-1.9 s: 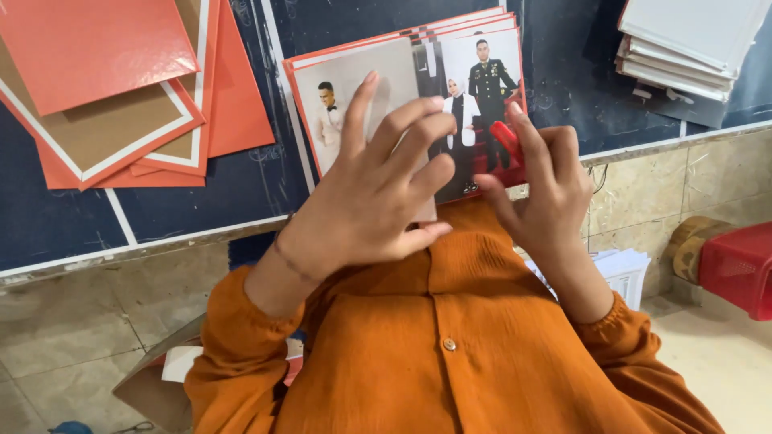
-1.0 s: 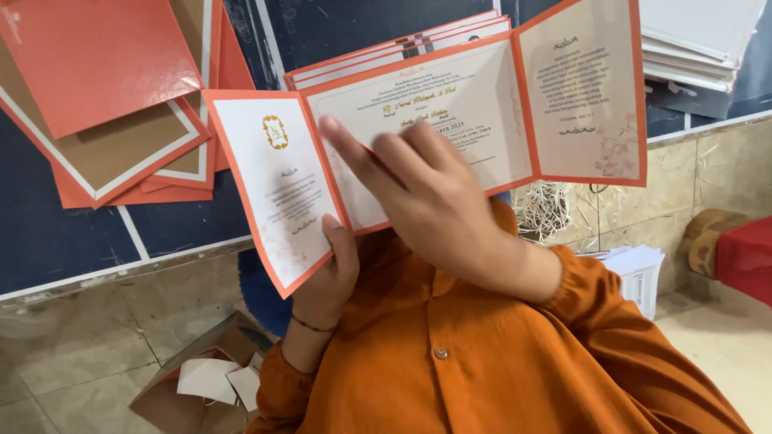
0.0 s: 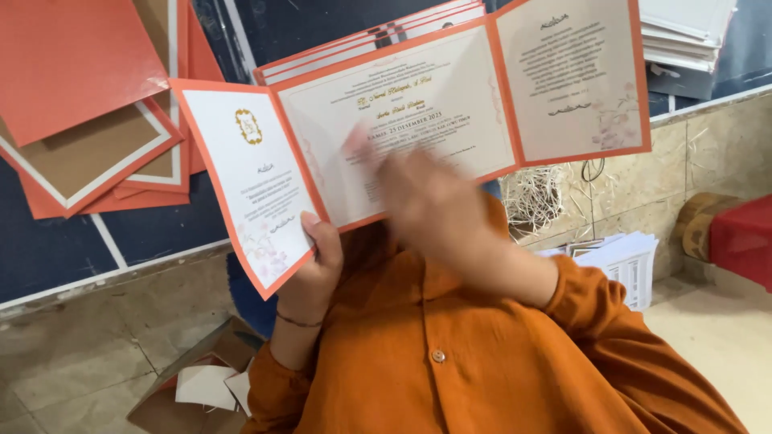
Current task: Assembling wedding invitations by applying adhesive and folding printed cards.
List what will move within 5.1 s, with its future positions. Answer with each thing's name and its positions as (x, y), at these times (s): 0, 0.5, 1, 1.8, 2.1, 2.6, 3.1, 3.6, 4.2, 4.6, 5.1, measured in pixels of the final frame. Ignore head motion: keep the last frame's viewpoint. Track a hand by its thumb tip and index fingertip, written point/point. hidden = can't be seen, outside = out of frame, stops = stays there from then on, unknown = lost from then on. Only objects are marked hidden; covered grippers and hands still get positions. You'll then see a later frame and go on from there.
red utility cutter: (358, 142) (412, 180) (443, 36) (433, 120) (432, 122) (569, 70) outside (464, 246) (433, 217) (435, 195) (434, 211)
red-edged brown backing board: hidden hidden hidden outside outside outside (428, 86) (395, 106) stops
printed gatefold photo card with white back: (688, 17) (688, 17) (688, 17) (688, 17) (688, 17) (688, 17) outside outside (582, 65) (594, 6) (530, 89)
left hand: (301, 204)/(291, 207) (302, 199)/(301, 201) (341, 207)/(306, 174) outside outside outside (406, 167)/(415, 154) (448, 153)/(439, 180) (388, 234)/(452, 167) (401, 176)/(425, 120) (378, 237)/(427, 195)
right hand: (395, 183)/(374, 171) (425, 204)/(412, 197) (473, 56)/(447, 19) (414, 141)/(412, 114) (418, 140)/(416, 117) (548, 74)/(544, 72) outside (440, 242)/(456, 174) (404, 232)/(426, 212) (438, 178)/(435, 171) (395, 237)/(414, 225)

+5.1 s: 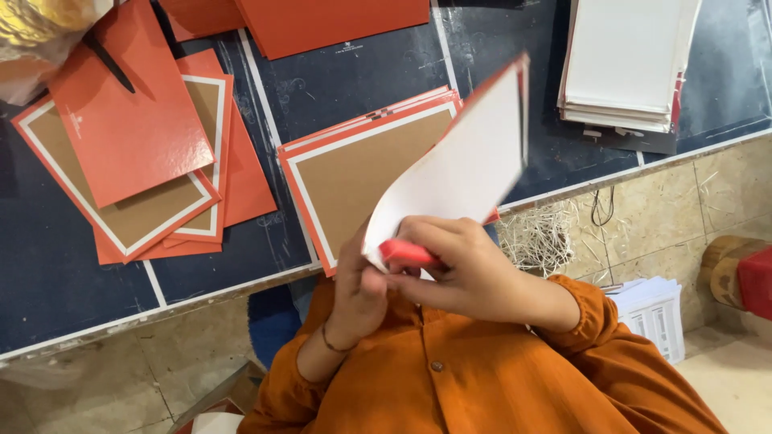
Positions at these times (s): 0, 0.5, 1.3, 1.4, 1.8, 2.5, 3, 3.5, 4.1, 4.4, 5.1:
red utility cutter: (413, 256) (439, 227) (402, 230) (408, 223) (699, 208) (650, 186) (651, 133) (619, 193) (497, 185) (479, 165) (478, 164)
printed gatefold photo card with white back: (458, 169) (450, 166) (426, 165) (426, 164) (253, 182) (291, 188) (488, 160) (474, 279) (378, 137) (374, 108) (373, 103)
thin adhesive tape liner strips: hidden hidden (376, 239) (379, 230) (581, 183) hidden hidden hidden hidden hidden hidden
left hand: (366, 278)/(411, 242) (368, 235)/(401, 204) (355, 236)/(389, 219) (362, 223)/(386, 220) (186, 201)/(173, 176) (311, 248)/(293, 266) (363, 211)/(340, 162) (308, 232)/(348, 213) (315, 238)/(298, 261) (292, 213)/(301, 240) (296, 207)/(298, 236)
right hand: (381, 277)/(396, 267) (396, 262)/(405, 233) (375, 270)/(388, 260) (382, 268)/(390, 258) (723, 131)/(720, 164) (604, 196)/(590, 182) (611, 136)/(628, 81) (575, 212)/(594, 184) (476, 175)/(484, 142) (464, 156)/(466, 125) (463, 156)/(465, 126)

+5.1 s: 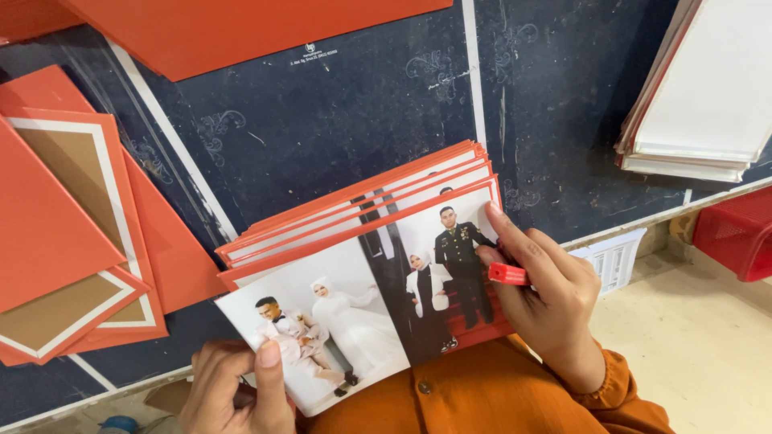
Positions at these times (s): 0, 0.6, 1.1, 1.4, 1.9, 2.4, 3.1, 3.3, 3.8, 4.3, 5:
red utility cutter: (509, 275) (515, 268) (523, 260) (523, 260) (510, 258) (502, 256) (575, 271) (560, 270) (542, 265) (530, 293) (476, 310)
printed gatefold photo card with white back: (381, 298) (388, 297) (396, 293) (399, 291) (390, 295) (385, 293) (378, 292) (376, 291) (380, 287) (387, 289) (388, 285)
left hand: (267, 337)/(273, 362) (271, 331)/(276, 363) (272, 326)/(275, 359) (271, 328)/(274, 359) (278, 315)/(276, 350) (281, 313)/(274, 356) (275, 306)/(268, 346) (273, 304)/(267, 339) (276, 300)/(263, 343) (296, 331)/(249, 357) (289, 321)/(256, 345)
right hand: (487, 247)/(497, 212) (493, 241)/(498, 208) (491, 238)/(504, 205) (489, 236)/(503, 203) (492, 239)/(496, 205) (509, 241)/(494, 206) (517, 291)/(506, 255) (500, 294)/(505, 283) (489, 294)/(512, 304) (487, 312)/(533, 283) (489, 303)/(485, 293)

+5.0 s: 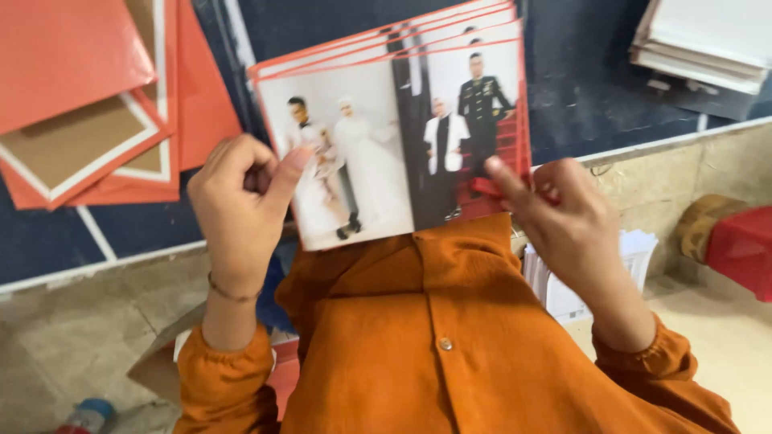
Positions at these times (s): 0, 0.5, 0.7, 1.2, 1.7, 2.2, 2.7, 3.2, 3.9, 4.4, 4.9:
red utility cutter: (487, 188) (446, 126) (364, 114) (229, 85) (382, 289) (598, 222) (473, 94) (379, 36) (527, 141) (315, 77) outside
printed gatefold photo card with white back: (402, 147) (402, 151) (402, 150) (404, 151) (384, 173) (405, 153) (406, 147) (409, 135) (404, 128) (399, 128) (403, 133)
left hand: (303, 150)/(267, 181) (331, 213)/(301, 159) (327, 213)/(281, 178) (329, 221)/(301, 198) (252, 263)/(228, 159) (423, 253)/(444, 175) (437, 219)/(447, 198) (335, 238)/(299, 217) (327, 229)/(279, 210) (327, 230)/(289, 219) (326, 224)/(323, 210)
right hand: (500, 190)/(498, 157) (474, 128)/(443, 105) (400, 125)/(359, 113) (279, 74)/(221, 69) (341, 305)/(312, 299) (600, 175)/(608, 154) (502, 136)/(498, 79) (414, 94)/(388, 52) (513, 190)/(513, 141) (370, 133)/(319, 89) (710, 34)/(682, 23)

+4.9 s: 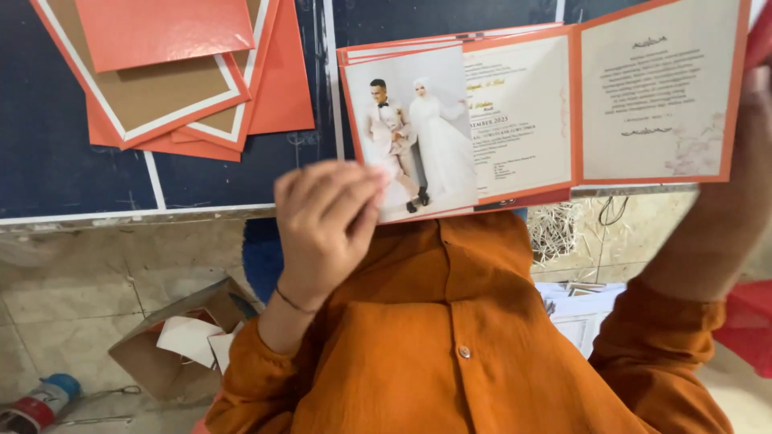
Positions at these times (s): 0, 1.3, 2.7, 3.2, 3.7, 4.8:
red utility cutter: (760, 42) hidden (517, 112) outside (712, 74) (534, 253)
red-edged brown backing board: hidden hidden hidden hidden (483, 120) (432, 128)
printed gatefold photo card with white back: (752, 70) (752, 70) (752, 70) (752, 70) (742, 66) (569, 73)
left hand: (385, 191)/(384, 178) (340, 133)/(318, 62) unknown
right hand: (753, 72)/(726, 63) (382, 96)/(352, 79) (558, 135)/(536, 96) (736, 103)/(731, 140) (678, 77)/(723, 73) (545, 200)/(545, 186)

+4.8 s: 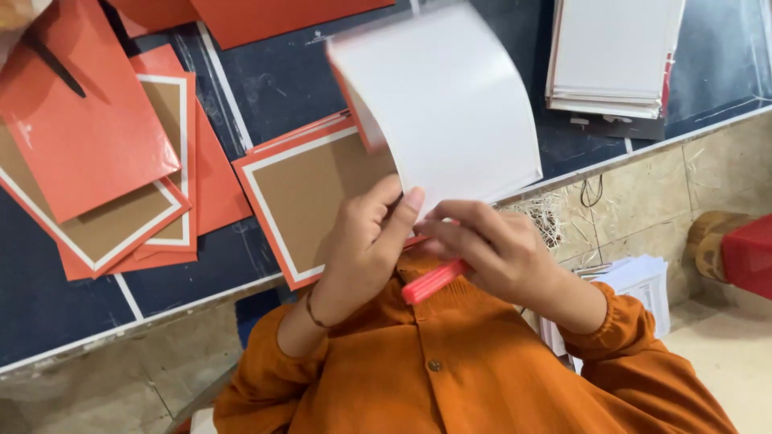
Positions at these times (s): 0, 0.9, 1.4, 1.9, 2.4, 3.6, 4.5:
red utility cutter: (435, 280) (446, 214) (681, 220) (628, 219) (532, 196) (607, 113) (515, 177)
printed gatefold photo card with white back: (440, 115) (476, 155) (288, 172) (138, 152) (364, 121) (408, 200) (392, 263)
thin adhesive tape liner strips: hidden (392, 223) (587, 178) hidden hidden hidden hidden
left hand: (412, 200)/(423, 209) (412, 284)/(414, 254) (197, 217)/(172, 239) (182, 245)/(143, 252) (423, 236)/(362, 187) (257, 189)/(250, 179) (280, 249)/(266, 257)
right hand: (432, 232)/(428, 220) (410, 275)/(429, 264) (740, 156)/(740, 179) (611, 244)/(615, 226) (459, 193)/(480, 189) (554, 156)/(536, 124) (465, 161)/(479, 131)

